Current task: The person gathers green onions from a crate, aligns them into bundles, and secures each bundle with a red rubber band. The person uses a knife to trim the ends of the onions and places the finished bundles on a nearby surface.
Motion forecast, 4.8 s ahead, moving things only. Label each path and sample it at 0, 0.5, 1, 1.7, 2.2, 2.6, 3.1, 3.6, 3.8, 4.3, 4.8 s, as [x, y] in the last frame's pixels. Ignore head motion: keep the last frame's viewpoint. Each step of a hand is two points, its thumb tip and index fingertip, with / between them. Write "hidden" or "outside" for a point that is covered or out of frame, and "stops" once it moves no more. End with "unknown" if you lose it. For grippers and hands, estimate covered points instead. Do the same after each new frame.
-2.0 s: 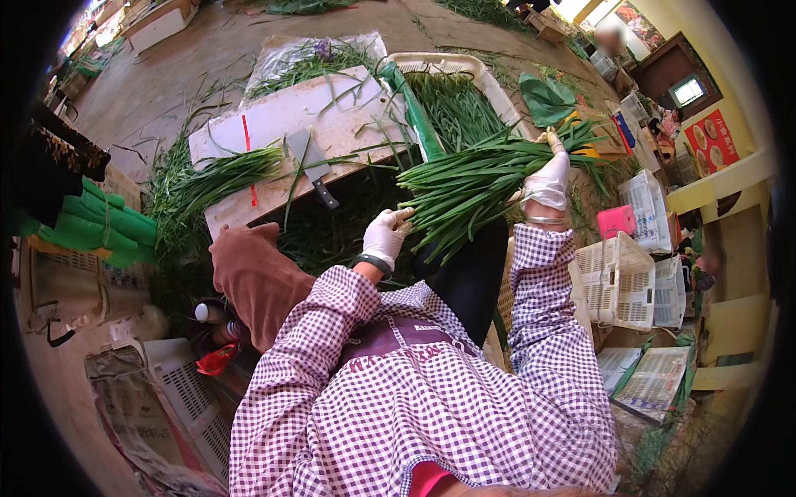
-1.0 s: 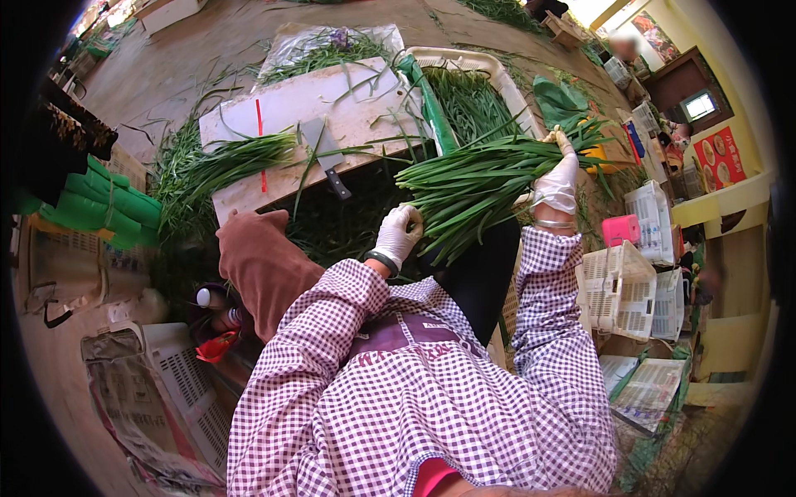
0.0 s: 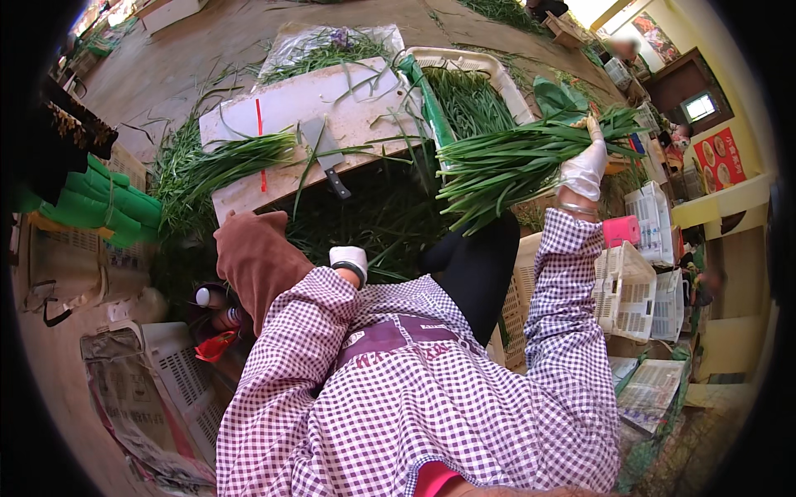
large bunch of green onions: [522, 162] [463, 112] [278, 209] [257, 236] [256, 237] [252, 241] [251, 250] stops
left hand: [360, 262]/[357, 260] [470, 119]/[459, 101] [193, 176]/[203, 180] [169, 249]/[177, 245] [169, 253]/[176, 247] [168, 254]/[175, 248] [163, 257]/[170, 252] [166, 259]/[172, 253] [166, 260]/[174, 254] [167, 265]/[171, 252] [174, 262]/[179, 250]
right hand: [592, 118]/[588, 113] [448, 98]/[455, 88] [407, 184]/[406, 193] [350, 244]/[346, 238] [339, 236]/[344, 221] [343, 255]/[345, 235] [378, 228]/[380, 222] [339, 266]/[335, 256] [315, 269]/[318, 256] [320, 278]/[317, 277] [334, 239]/[334, 228]

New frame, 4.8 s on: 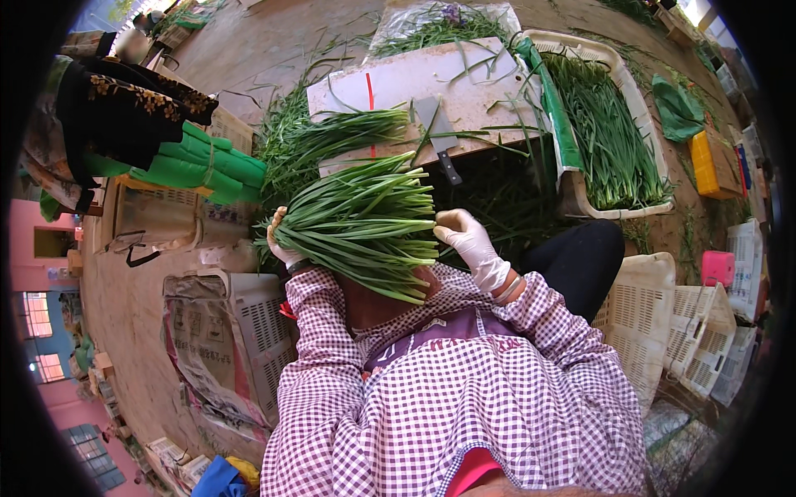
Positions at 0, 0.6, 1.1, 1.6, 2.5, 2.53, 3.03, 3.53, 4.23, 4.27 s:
large bunch of green onions: [351, 225] [347, 225] [349, 226] [337, 239] [339, 242] [339, 241] [339, 241] [333, 243] stops
right hand: [433, 229]/[435, 216] [409, 235]/[411, 220] [461, 241]/[462, 224] [452, 252]/[457, 254] [416, 225]/[424, 222] [416, 224]/[423, 221] [463, 210]/[473, 207] [415, 247]/[413, 246] [479, 219]/[480, 224] [491, 224]/[495, 226]

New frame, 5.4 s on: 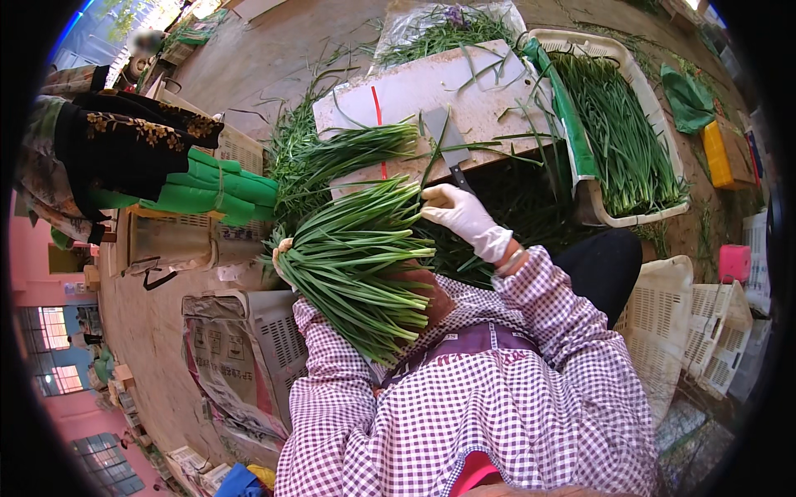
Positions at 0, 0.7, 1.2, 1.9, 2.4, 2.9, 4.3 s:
large bunch of green onions: [350, 263] [336, 296] [334, 300] [320, 306] [373, 211] [524, 171] [499, 66]
left hand: [272, 252]/[279, 253] [246, 285]/[257, 290] [242, 291]/[253, 296] [236, 283]/[255, 285] [374, 149]/[376, 136] [408, 145]/[420, 142] [509, 128]/[495, 89]
right hand: [422, 210]/[423, 199] [424, 208]/[423, 203] [395, 223]/[391, 218] [384, 291]/[349, 240] [378, 274]/[361, 237] [533, 168]/[506, 143] [486, 90]/[491, 81]

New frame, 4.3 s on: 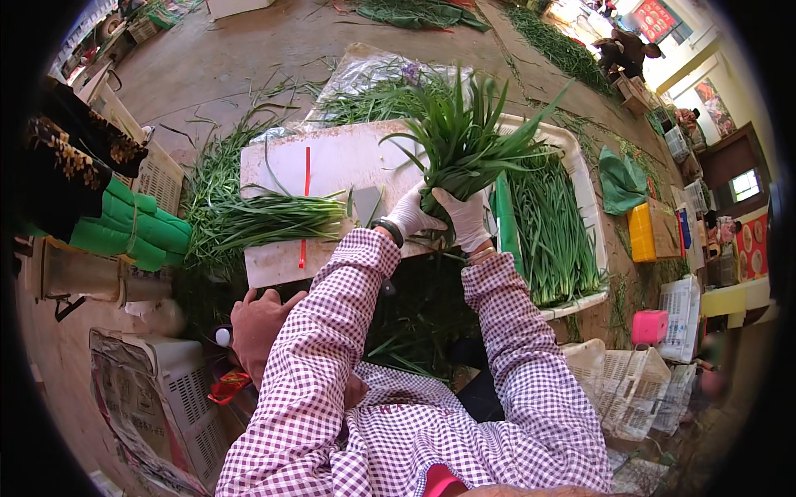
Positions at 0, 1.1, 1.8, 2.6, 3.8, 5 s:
large bunch of green onions: [454, 162] [385, 196] [329, 238] [319, 254] [302, 244] [288, 246]
left hand: [447, 227]/[442, 180] [416, 236]/[424, 231] [336, 250]/[359, 233] [305, 269]/[333, 230] [294, 253]/[316, 230] [298, 268]/[319, 235]
right hand: [436, 189]/[443, 178] [421, 289]/[438, 240] [469, 284]/[467, 264] [416, 293]/[416, 283] [375, 298]/[369, 287] [350, 331]/[374, 247]

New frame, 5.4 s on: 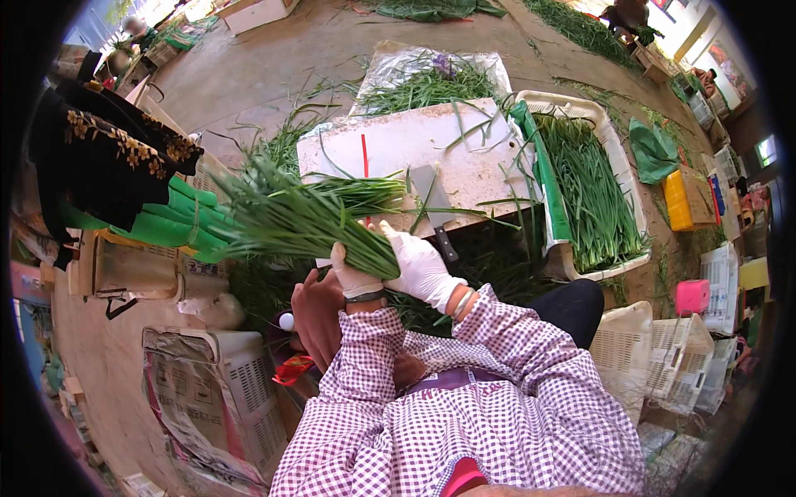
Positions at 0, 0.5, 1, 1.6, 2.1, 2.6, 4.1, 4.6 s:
large bunch of green onions: [317, 221] [302, 175] [315, 179] [334, 185] [339, 182] [342, 188] [324, 195] [328, 195]
left hand: [334, 246]/[349, 223] [317, 194]/[333, 171] [206, 153]/[206, 139] [373, 218]/[370, 168] [372, 220]/[372, 167] [371, 220]/[366, 174] stops
right hand: [384, 271]/[387, 221] [373, 206]/[374, 177] [378, 182]/[374, 172] [402, 182]/[397, 170] [392, 174]/[400, 157] [427, 164]/[411, 158] [381, 191]/[377, 182] [491, 199]/[490, 190]

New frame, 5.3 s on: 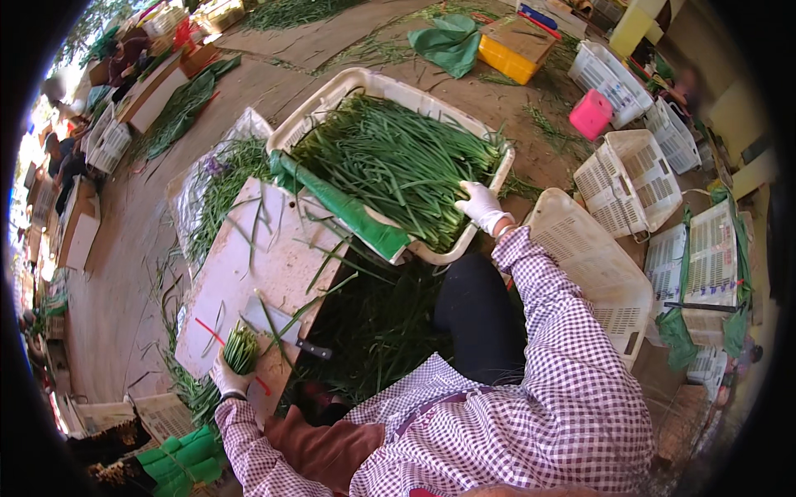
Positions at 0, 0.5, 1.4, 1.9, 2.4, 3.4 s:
left hand: [254, 371]/[221, 347] [247, 388]/[200, 357] [327, 331]/[310, 314] [360, 320]/[345, 306] [378, 306]/[365, 293] [415, 189]/[422, 194]
right hand: [457, 204]/[463, 182] [444, 203]/[465, 171] [478, 152]/[483, 144] [470, 168]/[481, 146] [467, 169]/[476, 145] [428, 224]/[430, 193]

